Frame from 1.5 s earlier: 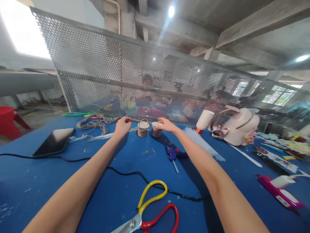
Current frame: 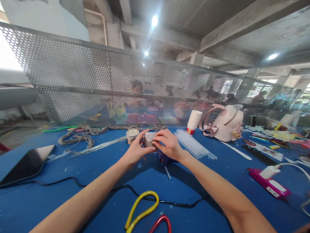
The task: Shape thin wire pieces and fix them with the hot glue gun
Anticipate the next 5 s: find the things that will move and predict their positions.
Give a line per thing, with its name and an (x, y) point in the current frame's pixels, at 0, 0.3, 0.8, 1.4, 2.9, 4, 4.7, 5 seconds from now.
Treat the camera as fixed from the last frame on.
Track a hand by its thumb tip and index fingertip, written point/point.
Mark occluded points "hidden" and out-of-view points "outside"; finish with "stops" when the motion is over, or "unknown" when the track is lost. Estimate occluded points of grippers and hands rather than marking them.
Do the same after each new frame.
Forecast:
twine-wrapped paper cup with white lace trim: (150, 140) (152, 142) (150, 141) (152, 143) (141, 163) (129, 166) (129, 176) (117, 157)
scissors with red and yellow handles: (140, 219) (140, 219) (140, 219) (140, 219) (140, 219) (140, 219) (140, 219) outside
left hand: (155, 149)/(150, 131) (155, 150)/(150, 131) (153, 149)/(148, 131) (153, 152)/(149, 134) (138, 166)/(135, 149) (129, 172)/(137, 152) (129, 168)/(134, 154) (123, 163)/(124, 149)
right hand: (154, 142)/(153, 142) (165, 133)/(161, 137) (157, 139)/(155, 142) (154, 145)/(156, 148) (148, 174)/(144, 152) (154, 173)/(148, 180) (148, 197)/(149, 198) (147, 229)/(145, 217)

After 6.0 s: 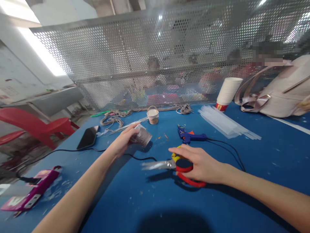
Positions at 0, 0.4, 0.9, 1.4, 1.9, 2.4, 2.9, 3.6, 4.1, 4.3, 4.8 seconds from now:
twine-wrapped paper cup with white lace trim: (142, 136) (154, 144) (159, 149) (155, 146) (158, 146) (159, 142) (157, 143) stops
scissors with red and yellow handles: (174, 165) (177, 134) (172, 143) (178, 144) (173, 144) (178, 145) (179, 146) (182, 143) stops
left hand: (139, 130)/(142, 125) (153, 140)/(154, 131) (157, 143)/(161, 135) (152, 137)/(154, 135) (153, 134)/(157, 139) (156, 150)/(158, 129) (158, 147)/(154, 127) (157, 145)/(158, 132) stops
right hand: (180, 170)/(170, 151) (172, 143)/(170, 130) (166, 151)/(168, 135) (175, 151)/(173, 134) (167, 152)/(169, 137) (168, 146)/(172, 142) (168, 148)/(171, 142) (183, 147)/(179, 132) (184, 146)/(178, 133) (183, 147)/(179, 134) (181, 146)/(177, 133)

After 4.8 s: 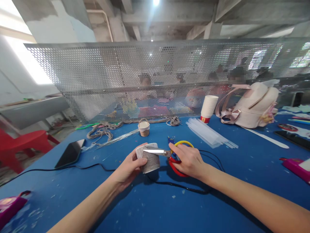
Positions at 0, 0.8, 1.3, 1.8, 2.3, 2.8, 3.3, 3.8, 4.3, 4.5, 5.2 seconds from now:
twine-wrapped paper cup with white lace trim: (149, 158) (147, 158) (146, 155) (148, 155) (149, 156) (149, 157) (147, 153) (146, 155) (144, 155) (143, 152) (153, 159)
scissors with red and yellow handles: (170, 154) (173, 154) (172, 155) (173, 154) (172, 155) (172, 155) (171, 153) (169, 155) (168, 158) (169, 160) (166, 149)
left hand: (148, 158)/(149, 144) (150, 161)/(147, 142) (152, 162)/(142, 139) (146, 162)/(144, 141) (144, 163)/(146, 143) (143, 163)/(146, 142) (152, 159)/(141, 140) (151, 162)/(142, 142) (149, 160)/(140, 142) (148, 160)/(136, 140) (154, 164)/(148, 145)
right hand: (171, 158)/(168, 145) (175, 155)/(169, 147) (173, 157)/(170, 146) (175, 156)/(170, 147) (173, 157)/(170, 146) (175, 156)/(170, 148) (172, 155)/(170, 144) (171, 156)/(167, 147) (169, 160)/(166, 150) (171, 162)/(167, 150) (162, 157)/(160, 143)

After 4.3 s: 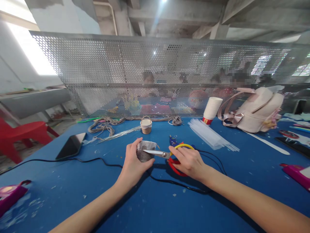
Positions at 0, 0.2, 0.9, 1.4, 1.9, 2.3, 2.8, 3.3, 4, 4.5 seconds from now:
twine-wrapped paper cup with white lace trim: (147, 151) (146, 149) (156, 157) (142, 141) (153, 138) (154, 138) (151, 143) stops
scissors with red and yellow handles: (170, 156) (172, 158) (169, 147) (179, 171) (162, 204) stops
thin silver wire piece: hidden hidden hidden hidden hidden hidden (119, 135) (120, 135) (122, 134) (145, 128)
left hand: (152, 157)/(143, 139) (151, 157)/(139, 136) (157, 161)/(151, 143) (145, 147)/(139, 129) (153, 145)/(151, 128) (128, 129)/(130, 132) (117, 136)/(117, 132) unknown
right hand: (172, 159)/(169, 148) (174, 160)/(170, 148) (165, 155)/(164, 141) (184, 177)/(174, 165) (170, 212)/(165, 203) (157, 148)/(155, 131) (148, 152)/(148, 133) (153, 147)/(153, 131) (151, 132)/(146, 123) (157, 130)/(154, 133)

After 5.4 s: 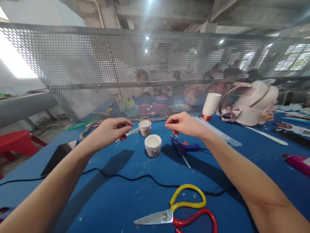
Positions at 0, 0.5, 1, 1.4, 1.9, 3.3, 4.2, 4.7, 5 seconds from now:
thin silver wire piece: (149, 121) (152, 121) (153, 129) (152, 131) (152, 130) (153, 131) (153, 130) (157, 126) (158, 124)
left hand: (133, 128)/(132, 131) (145, 124)/(144, 124) (150, 131)/(147, 132) (148, 135)/(145, 135) (148, 136)/(147, 136) (148, 136)/(150, 134) (147, 138)/(149, 135) (147, 133)/(150, 135) (143, 128)/(149, 127)
right hand: (167, 127)/(167, 130) (159, 128)/(158, 127) (159, 132)/(157, 131) (159, 134)/(157, 135) (160, 135)/(157, 136) (159, 136)/(156, 138) (158, 133)/(155, 135) (162, 124)/(161, 126) (165, 124)/(163, 125)

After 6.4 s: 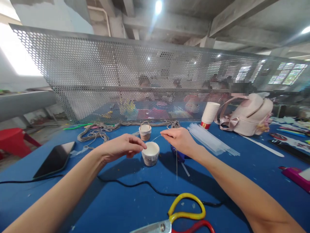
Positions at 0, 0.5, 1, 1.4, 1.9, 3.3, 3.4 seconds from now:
thin silver wire piece: (170, 138) (167, 140) (166, 137) (163, 132) (164, 135) (159, 135) (158, 135)
left hand: (145, 150)/(146, 150) (145, 150)/(145, 150) (146, 146)/(144, 146) (141, 146)/(140, 146) (138, 144)/(138, 143) (145, 143)/(148, 142) (146, 144)/(149, 143)
right hand: (163, 135)/(158, 137) (163, 138)/(160, 139) (162, 135)/(161, 135) (164, 126)/(161, 126) (162, 137)/(162, 139) (164, 138)/(163, 137) (162, 139)/(161, 139)

